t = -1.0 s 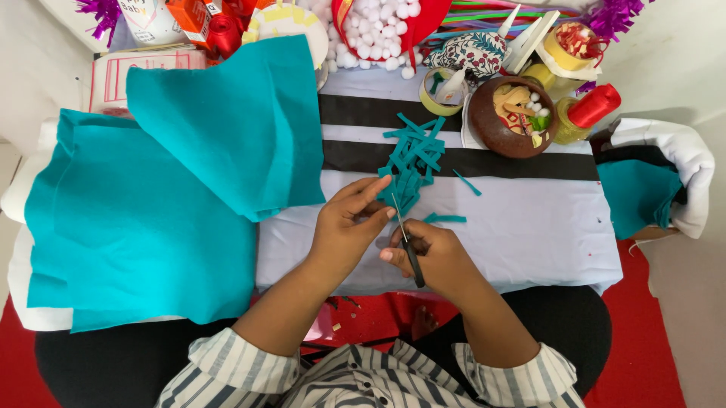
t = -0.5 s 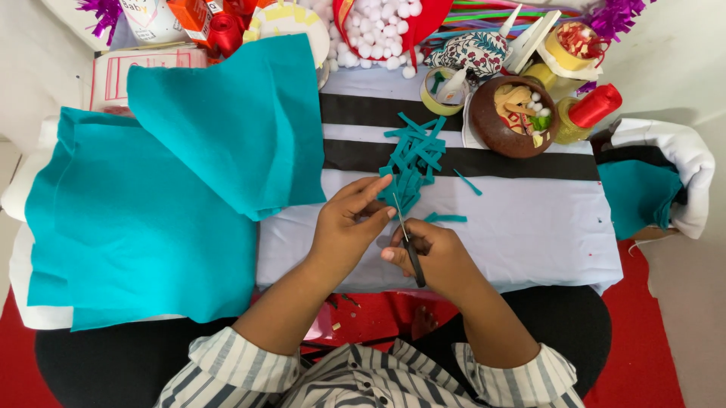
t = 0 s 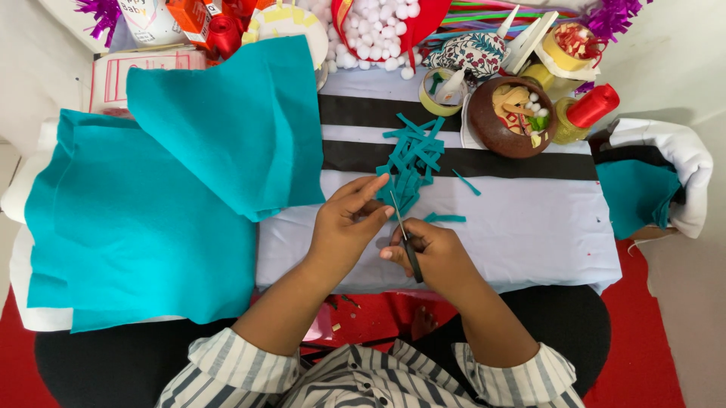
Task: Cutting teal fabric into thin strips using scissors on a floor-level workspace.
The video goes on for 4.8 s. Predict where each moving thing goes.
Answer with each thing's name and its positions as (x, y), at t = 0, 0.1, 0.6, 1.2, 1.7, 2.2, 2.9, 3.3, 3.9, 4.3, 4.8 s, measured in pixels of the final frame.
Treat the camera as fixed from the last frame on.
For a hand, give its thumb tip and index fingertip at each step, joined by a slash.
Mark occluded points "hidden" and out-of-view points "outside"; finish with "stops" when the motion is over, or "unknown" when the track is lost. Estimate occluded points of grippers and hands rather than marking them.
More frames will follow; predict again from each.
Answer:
black-handled scissors: (406, 240) (406, 240) (405, 242) (407, 238) (404, 240) (407, 239) (461, 201) (510, 185) (456, 197) (441, 185) (406, 201)
short teal fabric strip: (386, 195) (385, 195) (381, 190) (387, 197) (382, 191) (389, 202) (371, 202) (375, 206) hidden hidden hidden
thin tapered teal fabric sliver: (466, 181) (466, 181) (466, 181) (466, 181) (466, 181) (466, 181) (466, 181) (466, 181) (435, 192) hidden hidden
left hand: (387, 210)/(384, 175) (387, 210)/(384, 175) (379, 201)/(378, 176) (389, 210)/(385, 181) (379, 199)/(375, 168) (387, 209)/(376, 165) (357, 191)/(362, 182) (361, 204)/(373, 197) (373, 216)/(392, 195) (381, 216)/(380, 188) (358, 203)/(370, 186)
right hand: (381, 252)/(390, 247) (382, 252)/(392, 247) (381, 254)/(390, 248) (382, 249)/(392, 241) (380, 253)/(389, 245) (382, 247)/(391, 240) (425, 207)/(443, 189) (474, 194)/(490, 180) (436, 205)/(442, 188) (437, 195)/(443, 182) (379, 204)/(416, 186)

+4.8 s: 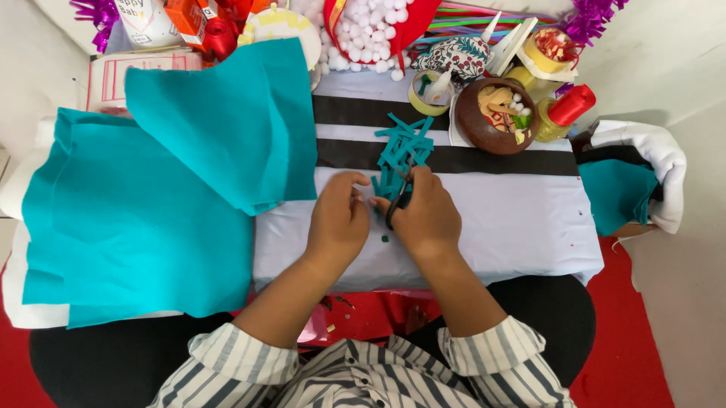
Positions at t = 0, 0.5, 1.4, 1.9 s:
black-handled scissors: (400, 195) (439, 154) (435, 205) (413, 203)
left hand: (355, 197)/(366, 181) (360, 200)/(366, 187) (362, 201)/(373, 197) (358, 199)/(372, 194)
right hand: (375, 198)/(410, 181) (420, 156)/(437, 135) (418, 217)/(427, 186) (404, 216)/(406, 189)

